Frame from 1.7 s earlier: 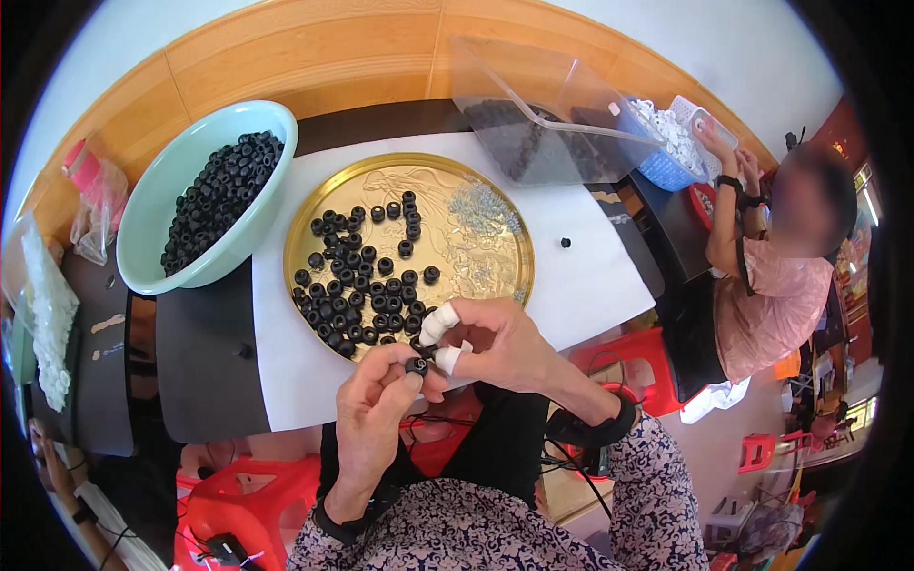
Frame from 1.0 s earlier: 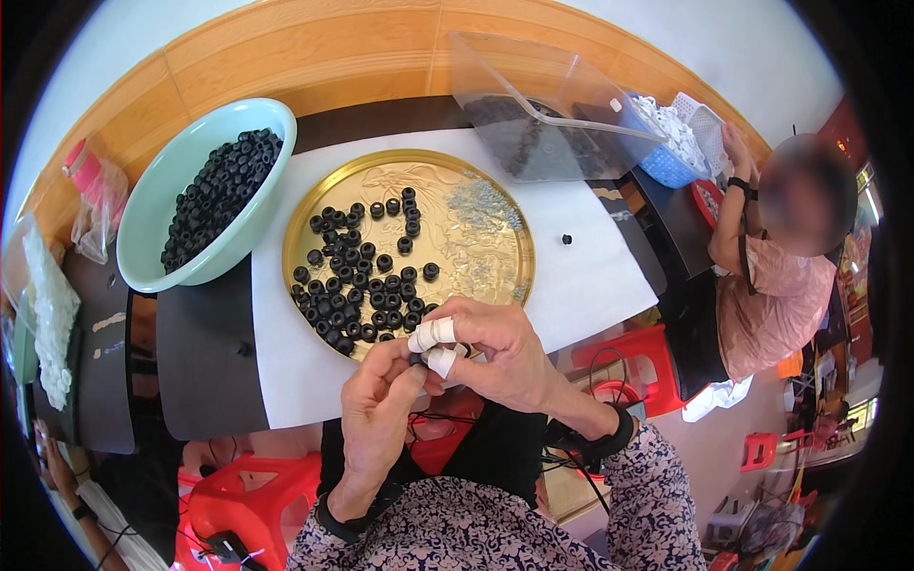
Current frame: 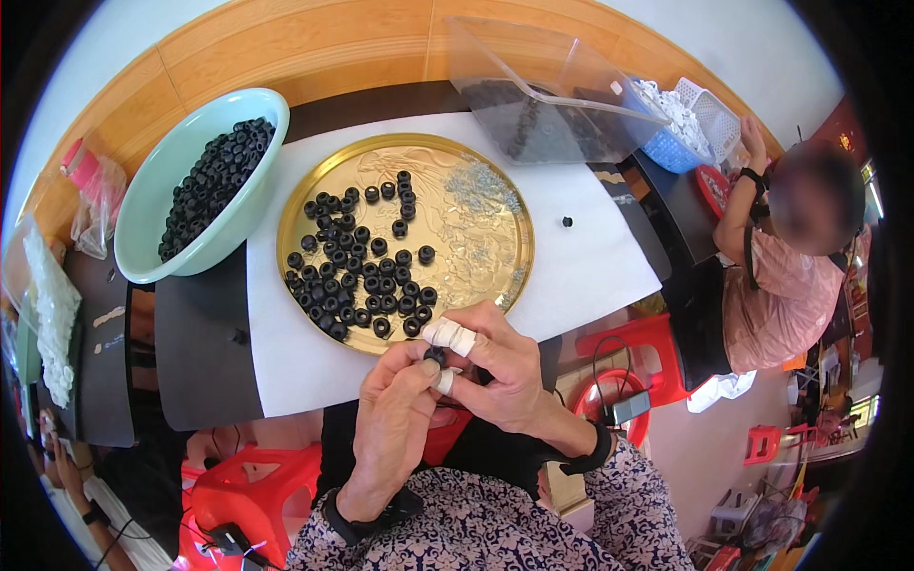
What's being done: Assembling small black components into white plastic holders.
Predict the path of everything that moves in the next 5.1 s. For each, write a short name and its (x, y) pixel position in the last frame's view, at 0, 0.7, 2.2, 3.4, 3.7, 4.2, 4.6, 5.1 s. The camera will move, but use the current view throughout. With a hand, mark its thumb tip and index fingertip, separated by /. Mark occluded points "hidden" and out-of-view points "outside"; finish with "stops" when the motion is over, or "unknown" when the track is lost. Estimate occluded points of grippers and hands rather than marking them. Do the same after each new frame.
black round plastic shell: (436, 357) (445, 357) (447, 364) (583, 102) (574, 95) hidden hidden hidden
left hand: (423, 362)/(437, 348) (432, 356)/(447, 343) (432, 356)/(448, 359) (434, 358)/(463, 370) (436, 361)/(466, 370) (441, 362)/(469, 373) stops
right hand: (435, 376)/(433, 334) (439, 368)/(445, 333) (445, 371)/(441, 339) (571, 112)/(577, 95) (571, 103)/(573, 99) (404, 198)/(403, 196) (418, 242)/(417, 222) (534, 74)/(533, 62)

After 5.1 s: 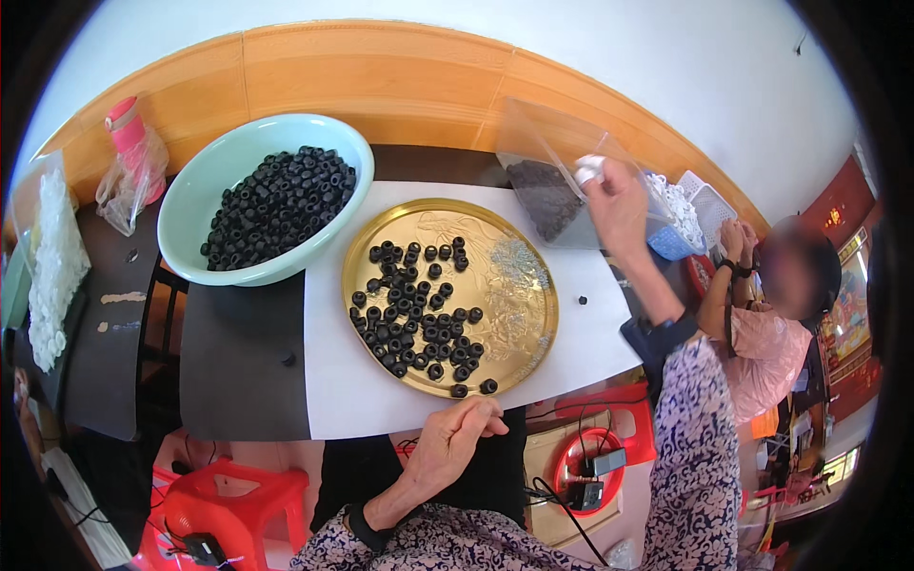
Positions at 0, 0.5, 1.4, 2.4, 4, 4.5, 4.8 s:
black round plastic shell: hidden hidden (442, 331) (467, 401) (425, 383) (430, 392) (414, 383)
small black plastic plunger: hidden hidden hidden hidden hidden (388, 286) (404, 307)
left hand: (485, 405)/(498, 415) (489, 411)/(503, 419) (433, 382)/(451, 375) (458, 408)/(471, 393) (421, 393)/(430, 372) (427, 403)/(432, 386) (412, 392)/(416, 376)
right hand: (583, 176)/(584, 164) (419, 309)/(415, 295) (451, 347)/(443, 321) (510, 302)/(508, 295) (438, 366)/(430, 358) (397, 292)/(397, 279) (423, 331)/(417, 311)

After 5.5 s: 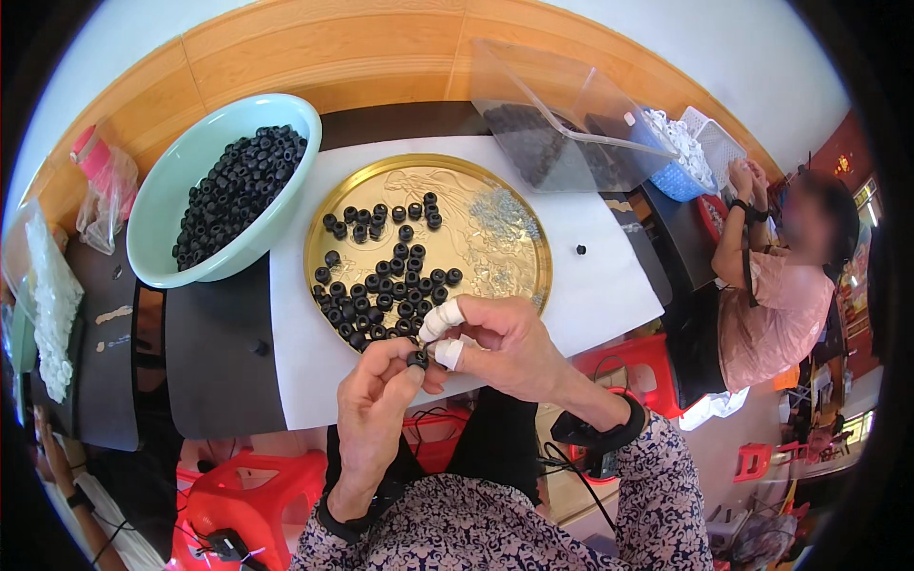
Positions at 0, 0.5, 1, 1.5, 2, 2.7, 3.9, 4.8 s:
black round plastic shell: (417, 360) (421, 354) (423, 355) (435, 359) (436, 359) (444, 360) (443, 373) (446, 371)
left hand: (411, 372)/(422, 346) (415, 367)/(427, 340) (418, 366)/(431, 342) (433, 370)/(440, 346) (431, 367)/(441, 345) (431, 359)/(445, 344) (430, 369)/(433, 390) (438, 379)/(444, 368)
right hand: (445, 348)/(428, 330) (442, 350)/(429, 340) (443, 347)/(429, 332) (455, 358)/(441, 340) (448, 381)/(437, 343) (436, 372)/(435, 336) (435, 385)/(441, 346) (431, 392)/(440, 345)

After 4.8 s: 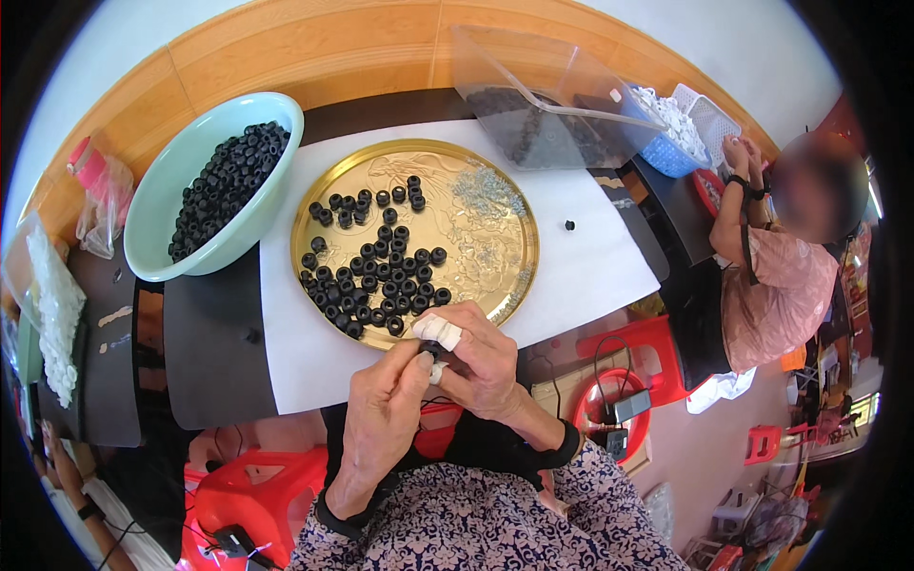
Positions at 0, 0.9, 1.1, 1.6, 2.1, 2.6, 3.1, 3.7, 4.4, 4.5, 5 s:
black round plastic shell: (430, 350) (416, 353) (405, 351) (417, 358) (425, 351) (424, 366) (437, 383) (442, 398) (589, 83) (567, 82) hidden
left hand: (421, 357)/(429, 348) (413, 362)/(412, 344) (395, 358)/(397, 338) (408, 361)/(417, 342) (404, 348)/(428, 338) (466, 371)/(436, 313) (466, 382)/(466, 357) (420, 374)/(441, 360) (410, 352)/(438, 358) (395, 351)/(421, 354) (399, 356)/(421, 365)
right hand: (418, 372)/(422, 324) (419, 374)/(415, 330) (419, 375)/(412, 332) (424, 374)/(410, 320) (424, 377)/(411, 334) (427, 382)/(414, 346) (438, 401)/(431, 387) (421, 416)/(433, 369) (588, 91)/(577, 82) (569, 82)/(558, 77) (341, 272)/(324, 266)

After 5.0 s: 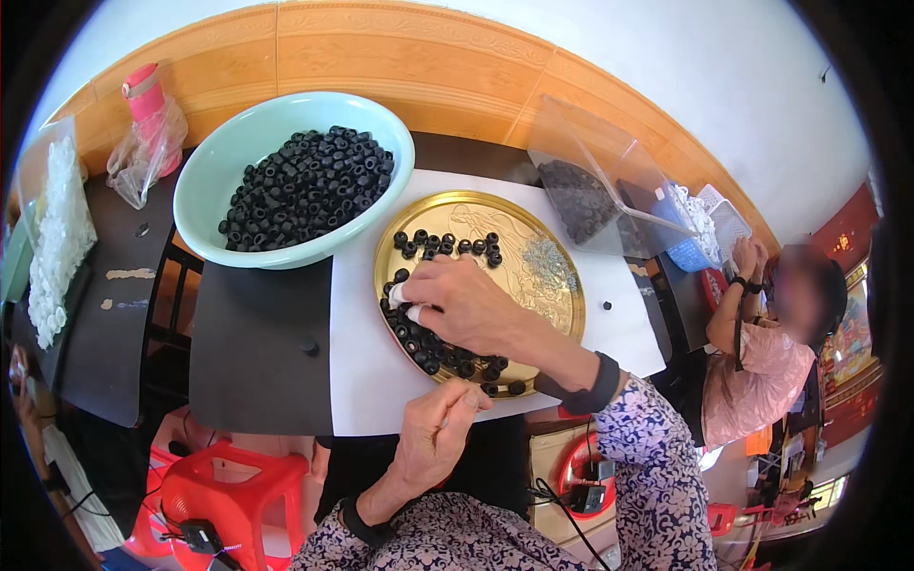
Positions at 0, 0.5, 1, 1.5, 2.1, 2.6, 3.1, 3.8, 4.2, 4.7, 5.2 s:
black round plastic shell: hidden (444, 329) (479, 384) (479, 391) (476, 376) (467, 377) (451, 378) (453, 390) stops
left hand: (468, 396)/(480, 406) (439, 380)/(446, 363) (472, 392)/(473, 372) (475, 398)/(480, 378) (472, 382)/(481, 364) (467, 387)/(471, 366) (451, 389)/(452, 365) (450, 403)/(453, 383) (459, 406)/(457, 382) (458, 408)/(454, 384) (450, 403)/(454, 384)
right hand: (419, 306)/(404, 297) (460, 336)/(450, 316) (496, 369)/(487, 362) (521, 292)/(521, 282) (497, 367)/(487, 359) (486, 371)/(479, 358) (469, 372)/(457, 361) (425, 328)/(419, 305) (430, 323)/(416, 298) (425, 314)/(412, 290) (421, 328)/(414, 316)

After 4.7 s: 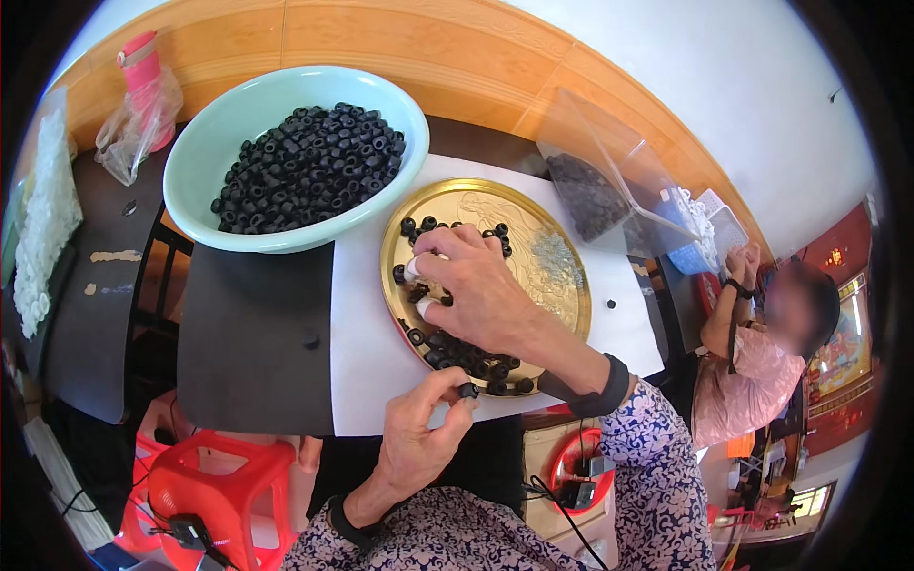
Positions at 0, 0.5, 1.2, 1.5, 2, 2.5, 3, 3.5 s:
black round plastic shell: (467, 391) (465, 388) (467, 391) (466, 390) (465, 392) (457, 387) (472, 374) (487, 378)
small black plastic plunger: hidden hidden hidden hidden hidden (523, 290) (492, 367) (500, 374)
left hand: (468, 407)/(464, 381) (459, 401)/(464, 381) (461, 401)/(465, 380) (468, 407)/(462, 382) (458, 403)/(463, 383) (454, 399)/(459, 381) (466, 383)/(476, 364) (480, 386)/(485, 366)
right hand: (436, 306)/(423, 279) (431, 321)/(425, 307) (479, 323)/(467, 310) (452, 334)/(436, 315) (434, 330)/(432, 305) (529, 301)/(527, 286) (508, 374)/(491, 362) (514, 380)/(498, 364)

